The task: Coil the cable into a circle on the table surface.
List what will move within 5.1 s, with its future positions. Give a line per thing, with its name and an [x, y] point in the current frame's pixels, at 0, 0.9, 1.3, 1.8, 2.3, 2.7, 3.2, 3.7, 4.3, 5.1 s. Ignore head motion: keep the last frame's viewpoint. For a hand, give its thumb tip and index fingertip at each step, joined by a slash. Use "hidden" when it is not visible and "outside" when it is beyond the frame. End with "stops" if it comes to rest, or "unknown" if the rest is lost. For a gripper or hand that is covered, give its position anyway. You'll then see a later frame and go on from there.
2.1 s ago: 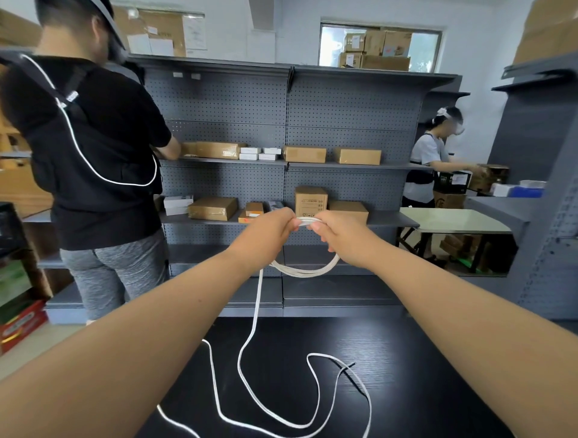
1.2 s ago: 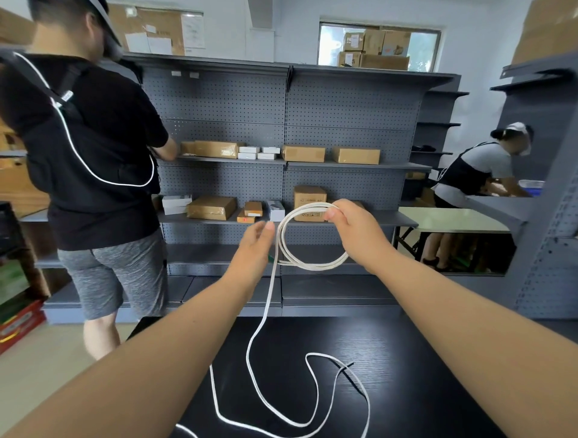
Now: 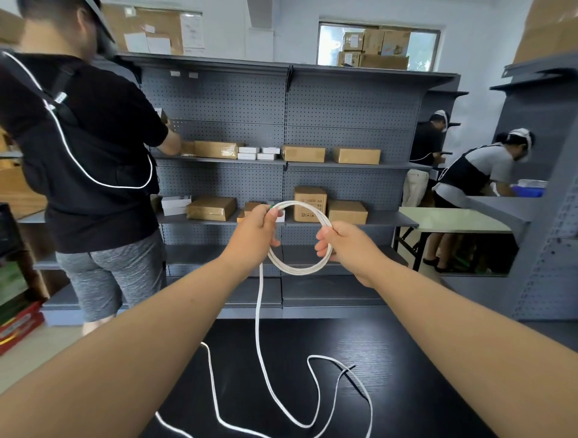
white cable with green tip: [298, 272] [302, 291] [297, 305] [302, 290] [301, 275] [297, 268] [303, 276] [304, 276] [304, 290] [310, 277]
left hand: [274, 205]/[282, 216] [290, 229]/[302, 221] [297, 235]/[297, 230] [297, 223]/[298, 225] [286, 222]/[291, 235] [296, 216]/[294, 223] [294, 223]/[297, 231] [284, 221]/[290, 230] [298, 223]/[297, 234] [288, 217]/[296, 228]
right hand: [324, 226]/[316, 238] [315, 222]/[306, 220] [306, 235]/[300, 226] [315, 219]/[311, 218] [331, 217]/[328, 217] [316, 223]/[320, 207] [319, 222]/[322, 234] [329, 221]/[320, 230] [313, 226]/[314, 230] [330, 214]/[324, 221]

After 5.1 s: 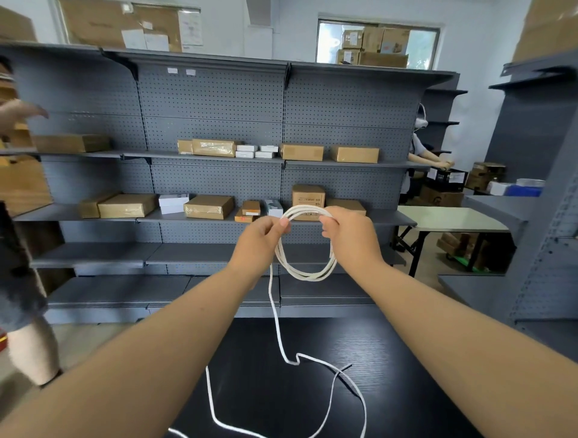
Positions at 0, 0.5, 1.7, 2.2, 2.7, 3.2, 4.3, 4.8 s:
white cable with green tip: [305, 276] [301, 274] [304, 279] [303, 266] [301, 269] [300, 272] [314, 254] [314, 249]
left hand: [284, 216]/[292, 228] [282, 213]/[293, 221] [292, 249]/[291, 246] [283, 222]/[290, 228] [283, 212]/[288, 217] [282, 216]/[284, 226] [286, 254]/[272, 236] [280, 225]/[275, 220]
right hand: [326, 213]/[320, 220] [333, 217]/[324, 221] [331, 213]/[331, 219] [341, 212]/[330, 219] [335, 227]/[327, 231] [326, 218]/[321, 226] [357, 199]/[349, 211] [354, 196]/[345, 206]

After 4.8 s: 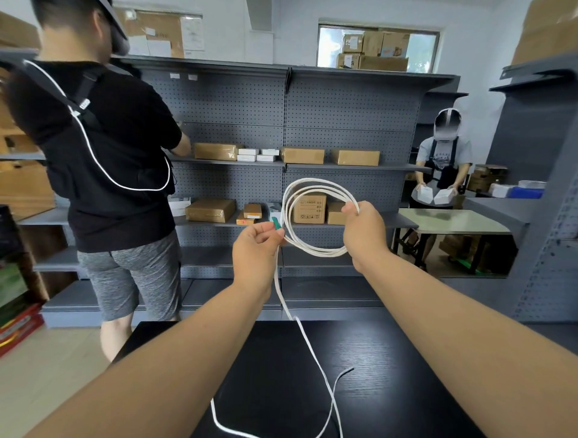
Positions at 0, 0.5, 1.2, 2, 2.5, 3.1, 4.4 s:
white cable with green tip: [314, 252] [306, 257] [301, 260] [303, 273] [302, 275] [303, 277] [290, 304]
left hand: [281, 228]/[276, 223] [272, 227]/[271, 221] [272, 218]/[266, 224] [274, 226]/[277, 219] [276, 228]/[276, 216] [285, 229]/[285, 225] [296, 229]/[305, 224]
right hand: [354, 199]/[345, 209] [343, 205]/[336, 217] [334, 210]/[329, 220] [337, 225]/[329, 237] [338, 226]/[327, 235] [340, 227]/[327, 233] [310, 219]/[301, 230]

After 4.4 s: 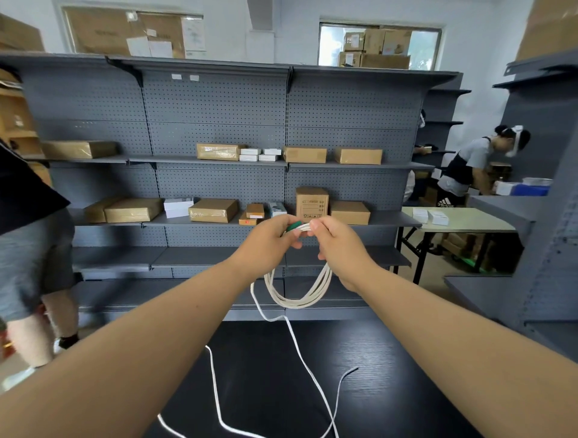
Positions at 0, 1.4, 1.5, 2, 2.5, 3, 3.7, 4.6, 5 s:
white cable with green tip: [294, 303] [311, 311] [311, 311] [307, 310] [311, 313] [306, 290] [296, 284] [312, 282] [306, 270]
left hand: [300, 228]/[309, 223] [306, 228]/[306, 233] [307, 238]/[307, 235] [302, 233]/[302, 247] [307, 234]/[311, 243] [292, 219]/[294, 230] [302, 216]/[292, 225] [286, 214]/[292, 221] [284, 212]/[297, 211]
right hand: [314, 219]/[305, 230] [315, 226]/[308, 216] [317, 226]/[309, 216] [308, 240]/[301, 215] [307, 236]/[310, 237] [324, 219]/[324, 224] [310, 223]/[309, 234] [334, 220]/[332, 231] [338, 208]/[331, 217]

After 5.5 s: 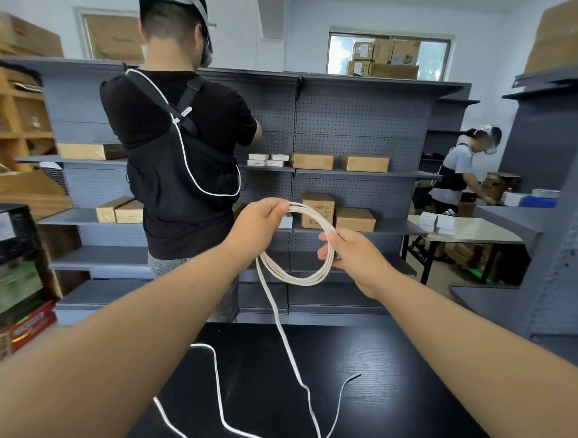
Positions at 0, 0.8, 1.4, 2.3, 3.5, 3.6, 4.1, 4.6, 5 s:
white cable with green tip: [298, 281] [308, 300] [313, 273] [288, 318] [307, 304] [307, 304] [304, 299] [306, 294] [316, 281]
left hand: [285, 201]/[296, 209] [299, 213]/[309, 222] [290, 212]/[307, 222] [287, 251]/[294, 267] [277, 261]/[295, 267] [275, 259]/[296, 268] [270, 250]/[287, 258] [273, 247]/[293, 259] [280, 263]/[298, 274]
right hand: [329, 232]/[317, 237] [320, 220]/[310, 230] [355, 204]/[340, 209] [319, 246]/[309, 253] [357, 255]/[344, 256] [358, 257]/[345, 258] [347, 260]/[336, 259] [355, 252]/[343, 255] [367, 248]/[356, 248]

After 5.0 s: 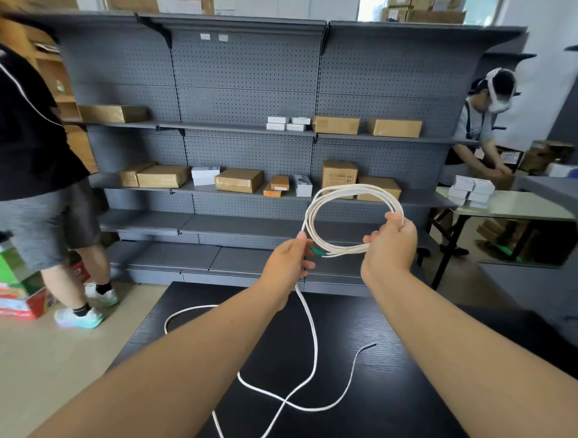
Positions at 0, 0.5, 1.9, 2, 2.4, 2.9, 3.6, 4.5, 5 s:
white cable with green tip: [336, 250] [337, 244] [321, 296] [323, 292] [329, 264] [320, 266] [322, 286] [339, 267] [337, 270]
left hand: [299, 230]/[317, 241] [297, 227]/[322, 238] [325, 221]/[320, 234] [324, 221]/[324, 233] [315, 216]/[324, 228] [309, 205]/[313, 217] [320, 219]/[318, 233] [303, 208]/[314, 214] [303, 199]/[319, 212]
right hand: [396, 216]/[384, 216] [399, 216]/[384, 213] [342, 212]/[335, 228] [349, 207]/[341, 224] [390, 199]/[372, 210] [373, 213]/[349, 230] [340, 222]/[334, 234] [374, 201]/[360, 208] [386, 219]/[369, 221]

